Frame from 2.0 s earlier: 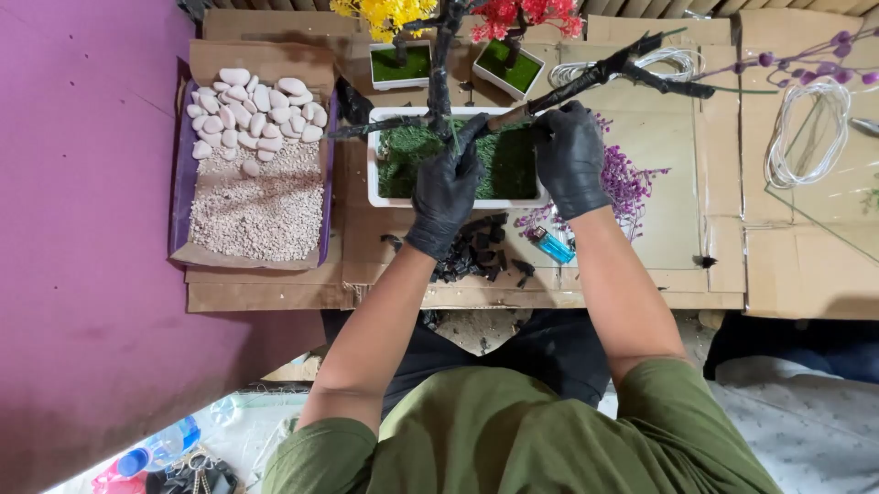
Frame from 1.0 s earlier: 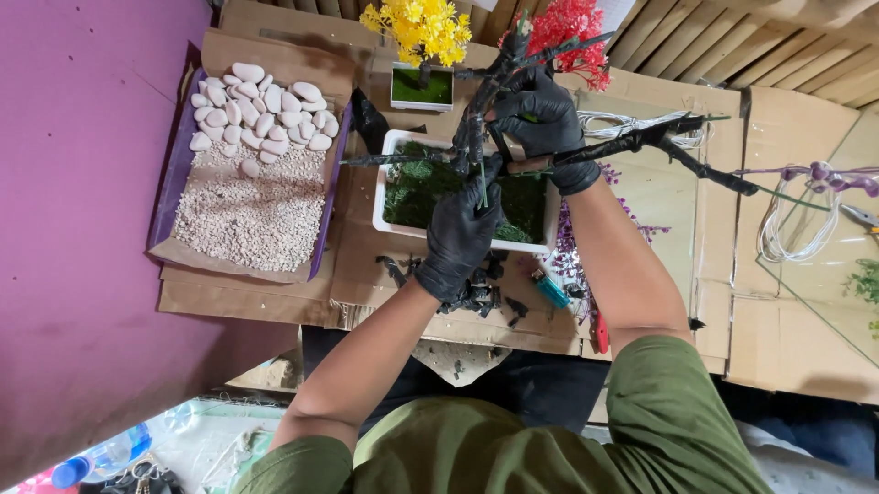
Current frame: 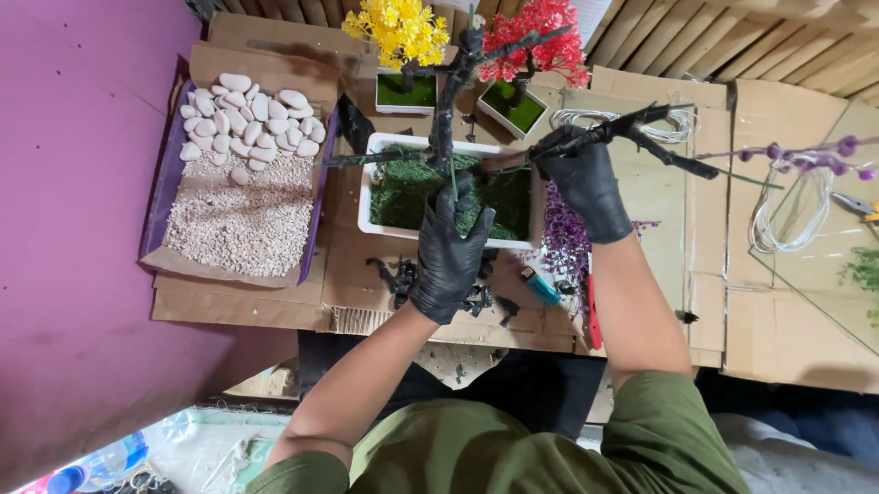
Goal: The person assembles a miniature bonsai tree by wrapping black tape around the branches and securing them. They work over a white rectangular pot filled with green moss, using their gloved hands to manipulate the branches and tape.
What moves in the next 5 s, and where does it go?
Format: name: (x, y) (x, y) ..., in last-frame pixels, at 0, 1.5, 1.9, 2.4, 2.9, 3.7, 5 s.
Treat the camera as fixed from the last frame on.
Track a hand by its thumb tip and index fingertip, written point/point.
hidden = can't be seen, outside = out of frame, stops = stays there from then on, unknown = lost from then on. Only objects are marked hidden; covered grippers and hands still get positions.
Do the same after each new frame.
black tape strip: hidden (524, 277) (493, 284) (487, 199) (483, 182) (486, 192) (484, 150)
left hand: (487, 208)/(468, 173) (530, 271)/(525, 270) (513, 241)/(517, 234) (484, 192)/(477, 179) (487, 208)/(469, 174) (471, 204)/(477, 164) (485, 164)/(482, 160)
right hand: (532, 154)/(537, 149) (509, 307)/(512, 308) (507, 287)/(512, 275) (481, 206)/(485, 210) (478, 192)/(482, 193) (490, 208)/(493, 201) (480, 162)/(481, 137)

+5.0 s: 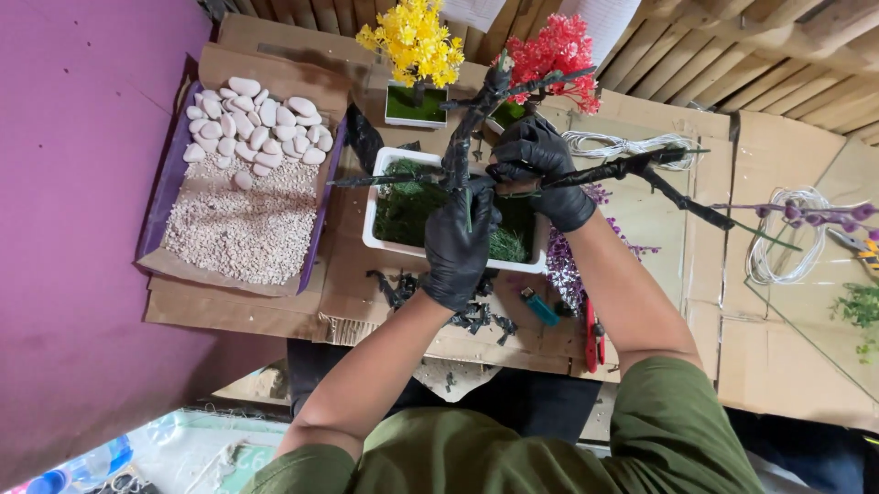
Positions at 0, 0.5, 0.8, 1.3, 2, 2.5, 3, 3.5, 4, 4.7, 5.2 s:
black tape strip: (494, 170) hidden hidden hidden hidden hidden (497, 210) stops
left hand: (495, 185)/(492, 180) (501, 183)/(493, 193) (491, 189)/(485, 196) (485, 199)/(488, 185) (482, 200)/(485, 183) (489, 202)/(490, 182) (487, 195)/(488, 182) (503, 197)/(495, 175) (503, 194)/(492, 182) (498, 197)/(493, 169) (487, 196)/(489, 172)
right hand: (488, 181)/(492, 157) (468, 171)/(461, 164) (467, 181)/(459, 171) (492, 124)/(488, 112) (487, 188)/(490, 167) (471, 213)/(478, 203) (498, 240)/(489, 235) (509, 270)/(508, 245) (487, 229)/(520, 193) (492, 227)/(494, 229) (499, 237)/(505, 238)

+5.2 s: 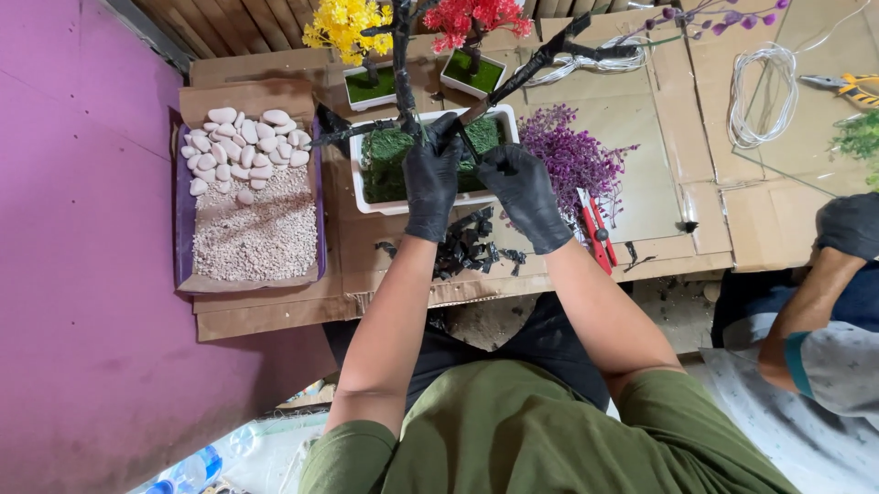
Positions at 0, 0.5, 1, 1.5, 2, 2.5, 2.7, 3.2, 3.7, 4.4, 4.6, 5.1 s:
black tape strip: (470, 147) (474, 166) (467, 151) (466, 144) (476, 139) (479, 122) (468, 107) (456, 106) (463, 122) (474, 145) stops
left hand: (454, 136)/(450, 115) (467, 133)/(453, 116) (464, 134)/(453, 110) (452, 136)/(451, 114) (449, 137)/(450, 116) (453, 136)/(457, 112) (455, 132)/(456, 109) (460, 115)/(461, 104) (457, 109)/(418, 83) (451, 118)/(458, 114) (457, 127)/(463, 124) (461, 144)/(461, 130)
right hand: (474, 166)/(480, 166) (483, 213)/(488, 200) (460, 167)/(468, 160) (465, 174)/(470, 169) (490, 151)/(491, 147) (491, 111)/(479, 101) (472, 95)/(469, 89) (447, 95)/(447, 89) (438, 98)/(435, 96) (525, 144)/(523, 129) (532, 173)/(531, 158) (475, 143)/(460, 149)

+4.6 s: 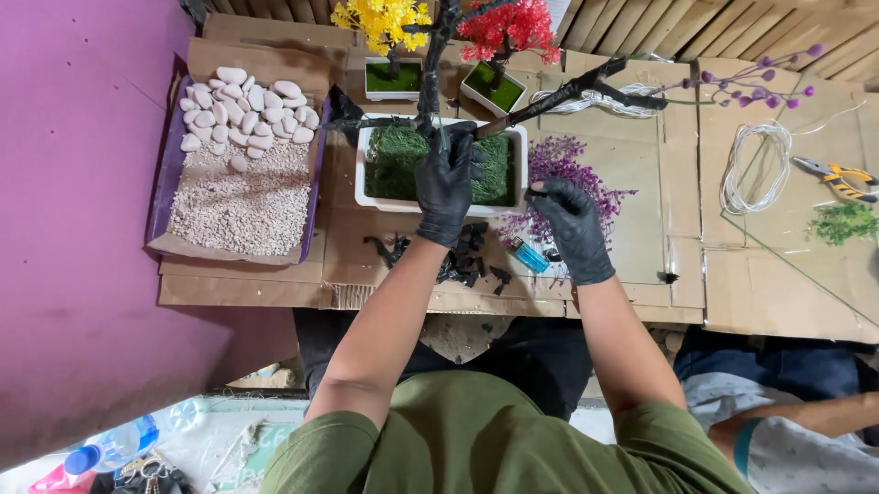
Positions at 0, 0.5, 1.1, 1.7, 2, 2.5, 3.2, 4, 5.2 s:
black tape strip: (480, 159) (477, 162) (471, 155) (479, 147) stops
left hand: (468, 136)/(474, 135) (468, 154)/(471, 141) (467, 178)/(471, 159) (461, 147)/(466, 118) (468, 139)/(469, 114) (473, 138)/(467, 115) (466, 139)/(468, 116) (481, 146)/(474, 115) (468, 136)/(471, 114)
right hand: (532, 196)/(534, 182) (485, 156)/(468, 159) (472, 135)/(479, 146) (476, 154)/(473, 153) (479, 160)/(476, 156) (489, 163)/(488, 161) (478, 146)/(479, 143) (480, 145)/(481, 144) (480, 160)/(478, 155)

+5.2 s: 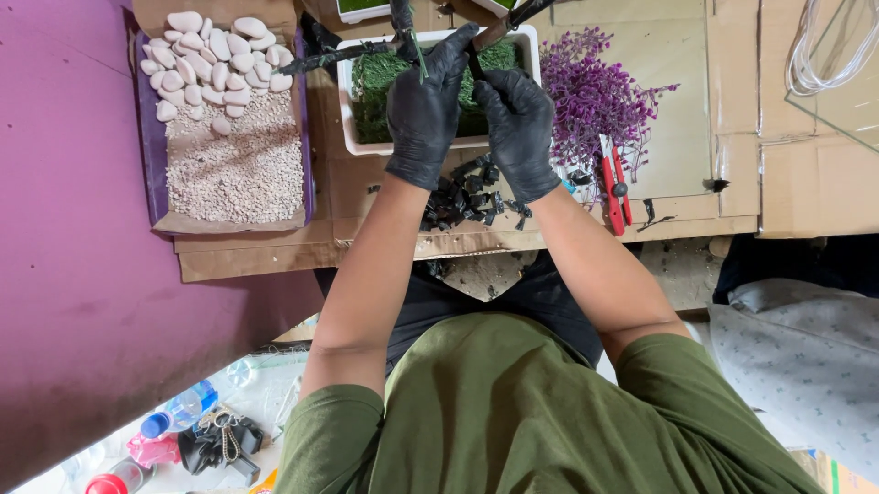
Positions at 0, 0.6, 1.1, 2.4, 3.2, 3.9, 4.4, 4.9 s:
black tape strip: (475, 66) (475, 68) (475, 68) (482, 68) (481, 21) (465, 27) (469, 19) (457, 24)
left hand: (463, 55)/(463, 24) (461, 56)/(460, 25) (460, 54)/(460, 22) (461, 53)/(460, 23) (461, 54)/(457, 24) (463, 59)/(453, 44) (470, 50)/(458, 47) (470, 52)/(458, 37)
right hand: (480, 84)/(477, 78) (482, 89)/(478, 83) (483, 94)/(478, 89) (495, 90)/(488, 92) (475, 25)/(473, 8) outside/(477, 13) (472, 22)/(474, 17) (461, 23)/(469, 18)

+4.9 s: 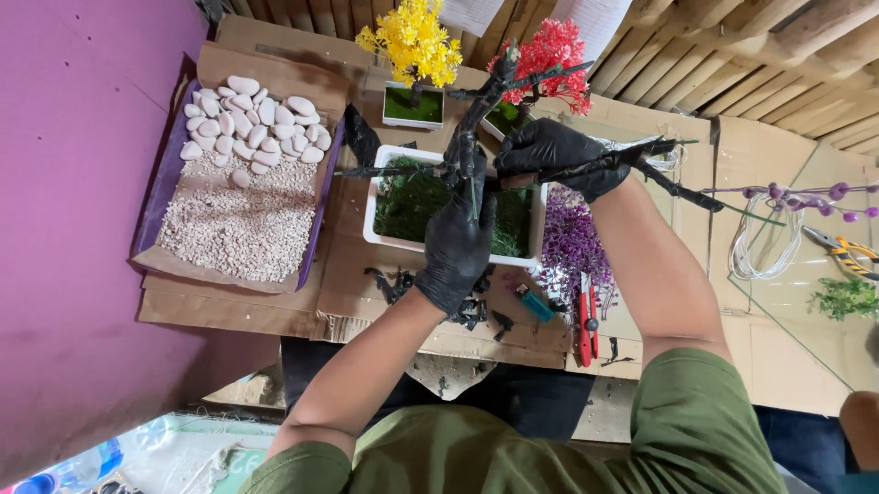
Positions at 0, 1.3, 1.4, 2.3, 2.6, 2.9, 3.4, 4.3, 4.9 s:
left hand: (500, 195)/(491, 180) (493, 210)/(500, 173) (492, 213)/(499, 174) (485, 216)/(492, 201) (493, 219)/(492, 215) (498, 224)/(498, 208) (494, 213)/(508, 172) (479, 211)/(487, 183) (484, 210)/(491, 189)
right hand: (496, 170)/(502, 167) (561, 200)/(572, 189) (512, 228)/(528, 204) (495, 213)/(512, 202) (502, 232)/(507, 224) (514, 247)/(507, 226) (512, 254)/(512, 224) (488, 185)/(496, 193) (487, 181)/(488, 191)

